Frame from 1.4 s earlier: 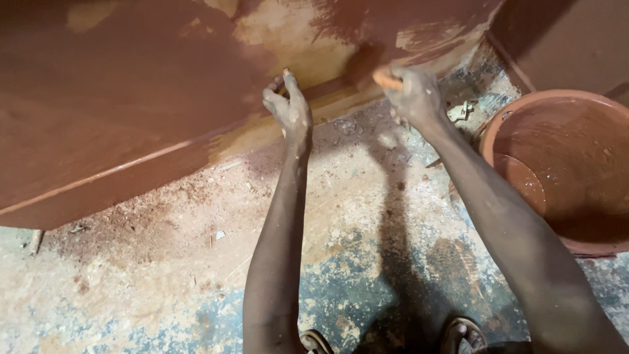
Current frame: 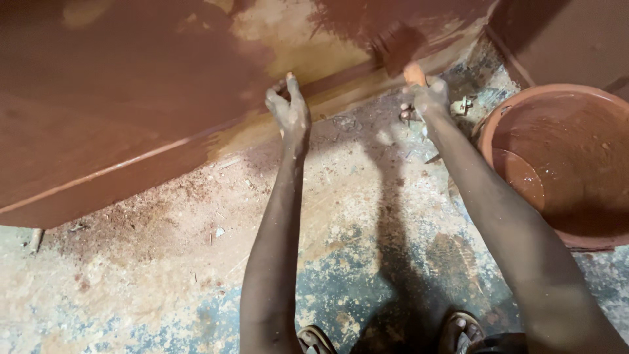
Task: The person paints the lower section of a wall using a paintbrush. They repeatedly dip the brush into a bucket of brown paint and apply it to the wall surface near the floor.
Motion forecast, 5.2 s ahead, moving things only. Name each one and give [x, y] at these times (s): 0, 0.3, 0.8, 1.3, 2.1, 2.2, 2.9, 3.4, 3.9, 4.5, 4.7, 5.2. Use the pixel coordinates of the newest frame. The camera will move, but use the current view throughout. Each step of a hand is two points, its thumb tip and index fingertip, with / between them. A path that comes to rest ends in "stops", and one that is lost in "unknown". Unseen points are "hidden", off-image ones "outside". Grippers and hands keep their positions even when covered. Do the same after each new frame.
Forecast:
wide paintbrush with orange handle: [411, 68] [357, 23] [433, 68] [419, 49] [455, 58] [463, 59] [472, 61] [440, 57] [388, 86] [379, 91] [334, 114] [267, 126]
left hand: [290, 75]/[284, 83] [298, 71]/[290, 78] [305, 74]/[300, 81] [336, 76]/[324, 81] [332, 87]/[321, 92] [332, 87]/[321, 93] [336, 89]/[326, 96] [336, 84]/[325, 91] [331, 83]/[318, 91] [356, 120]/[352, 144] [363, 111]/[374, 134] [282, 136]/[287, 141]
right hand: [407, 80]/[413, 77] [367, 56]/[373, 33] [427, 83]/[432, 81] [433, 72]/[433, 52] [452, 83]/[460, 66] [449, 82]/[464, 70] [452, 82]/[464, 70] [443, 80]/[445, 61] [405, 107]/[402, 88] [385, 116]/[388, 92] [369, 139]/[356, 118] [352, 163]/[355, 148]

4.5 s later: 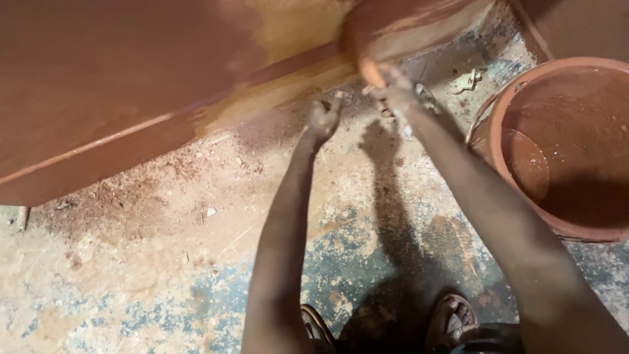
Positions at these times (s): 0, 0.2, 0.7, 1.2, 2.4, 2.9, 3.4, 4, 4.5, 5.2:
wide paintbrush with orange handle: [366, 63] [318, 88] [248, 100] [354, 69] [359, 54] [367, 53] [374, 64] [393, 55] [396, 52] [443, 43]
left hand: [342, 94]/[338, 120] [349, 85]/[361, 109] [264, 111]/[270, 116] [346, 101]/[340, 99] [379, 71]/[361, 73] [365, 95]/[354, 62] [301, 81]/[274, 89] [278, 86]/[257, 85] [276, 85]/[258, 87] [323, 73]/[296, 66]
right hand: [372, 91]/[375, 64] [354, 116]/[342, 92] [335, 141]/[339, 124] [368, 146]/[372, 131] [382, 136]/[382, 127] [374, 67]/[370, 69] [366, 61]/[356, 68] [365, 69]/[390, 55] [368, 75]/[397, 59] [426, 53]/[441, 39]

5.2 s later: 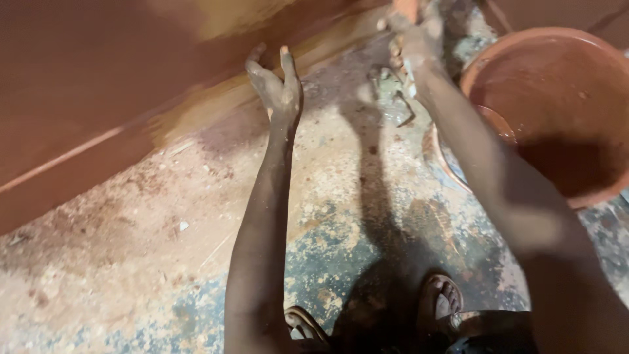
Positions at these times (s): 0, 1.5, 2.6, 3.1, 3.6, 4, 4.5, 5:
wide paintbrush with orange handle: [405, 8] [530, 103] outside outside outside [93, 8] outside outside
left hand: [285, 49]/[256, 43] [416, 46]/[395, 34] [303, 48]/[282, 43] outside [43, 44]/outside [153, 43]/[88, 34] [215, 28]/outside [244, 14]/[221, 1]
right hand: [389, 20]/[402, 4] [565, 93]/[573, 102] [425, 20]/[429, 21] [291, 45]/outside [245, 111]/[241, 72] [249, 109]/[248, 74] [292, 94]/[293, 65] [299, 83]/[301, 44]

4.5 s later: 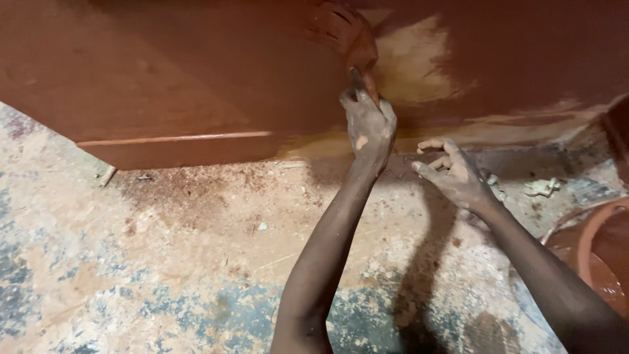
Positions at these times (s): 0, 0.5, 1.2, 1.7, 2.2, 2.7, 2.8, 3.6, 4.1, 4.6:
wide paintbrush with orange handle: [364, 65] [409, 75] [445, 90] [459, 88] [497, 137] [427, 84] [436, 89] [406, 93] [520, 151] [430, 104]
left hand: [382, 100]/[351, 67] [409, 100]/[392, 85] [454, 116]/[434, 87] [450, 99]/[433, 89] [395, 112]/[377, 104] [399, 109]/[382, 101] [401, 112]/[384, 103] [396, 119]/[391, 112] [396, 126]/[394, 118] [442, 114]/[418, 111]
right hand: [415, 168]/[424, 147] [422, 162]/[436, 134] [444, 142]/[449, 131] [455, 129]/[459, 105] [491, 150]/[499, 150] [433, 121]/[445, 99] [443, 126]/[455, 106] [416, 130]/[423, 104] [499, 161]/[516, 152] [419, 149]/[452, 110]

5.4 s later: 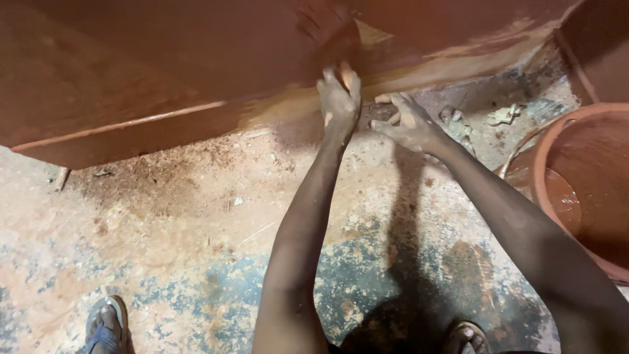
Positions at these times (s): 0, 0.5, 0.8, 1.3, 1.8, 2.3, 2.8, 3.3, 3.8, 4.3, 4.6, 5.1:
wide paintbrush with orange handle: [342, 61] [330, 30] [349, 57] [395, 89] [357, 86] [444, 75] [361, 79] [352, 74] [431, 71] [288, 61] [382, 58] [511, 72]
left hand: [353, 72]/[330, 62] [348, 42]/[315, 24] [361, 69]/[331, 57] [405, 102]/[382, 81] [315, 77]/[298, 66] [290, 84]/[277, 77] [276, 80]/[268, 80] [271, 84]/[268, 85] [293, 83]/[283, 87] [307, 100]/[296, 95] [315, 98]/[296, 94] [342, 105]/[324, 99]
right hand: [371, 127]/[379, 97] [384, 123]/[399, 100] [377, 128]/[387, 102] [390, 94]/[383, 102] [365, 120]/[375, 87] [427, 92]/[444, 81] [364, 105]/[365, 78] [343, 101]/[359, 69] [414, 87]/[433, 69] [291, 97]/[297, 57] [374, 77]/[394, 58] [478, 90]/[499, 80]

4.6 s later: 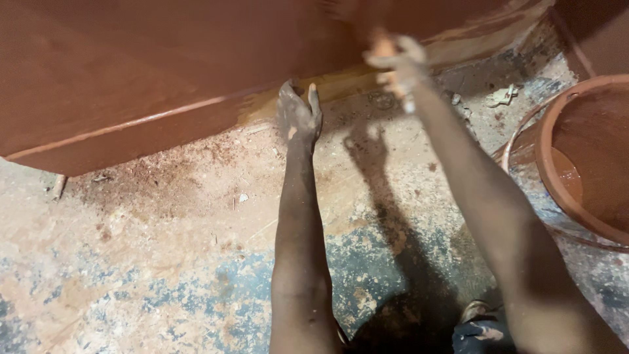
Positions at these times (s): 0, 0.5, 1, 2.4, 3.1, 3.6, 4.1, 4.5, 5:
wide paintbrush with orange handle: [379, 39] [510, 49] [514, 57] [520, 61] [485, 56] [484, 57] [382, 75] [343, 84] [281, 92]
left hand: [312, 85]/[293, 81] [340, 91]/[320, 86] [379, 88]/[360, 83] [382, 91]/[363, 86] [369, 106]/[350, 96] [368, 121]/[349, 114] [374, 87]/[371, 115] [351, 93]/[358, 115] [310, 102]/[312, 110]
right hand: [372, 60]/[391, 39] [477, 69]/[498, 58] [488, 79]/[512, 68] [491, 81]/[508, 67] [467, 77]/[476, 67] [482, 82]/[490, 64] [384, 110]/[393, 83] [358, 136]/[362, 100] [364, 115]/[362, 107]

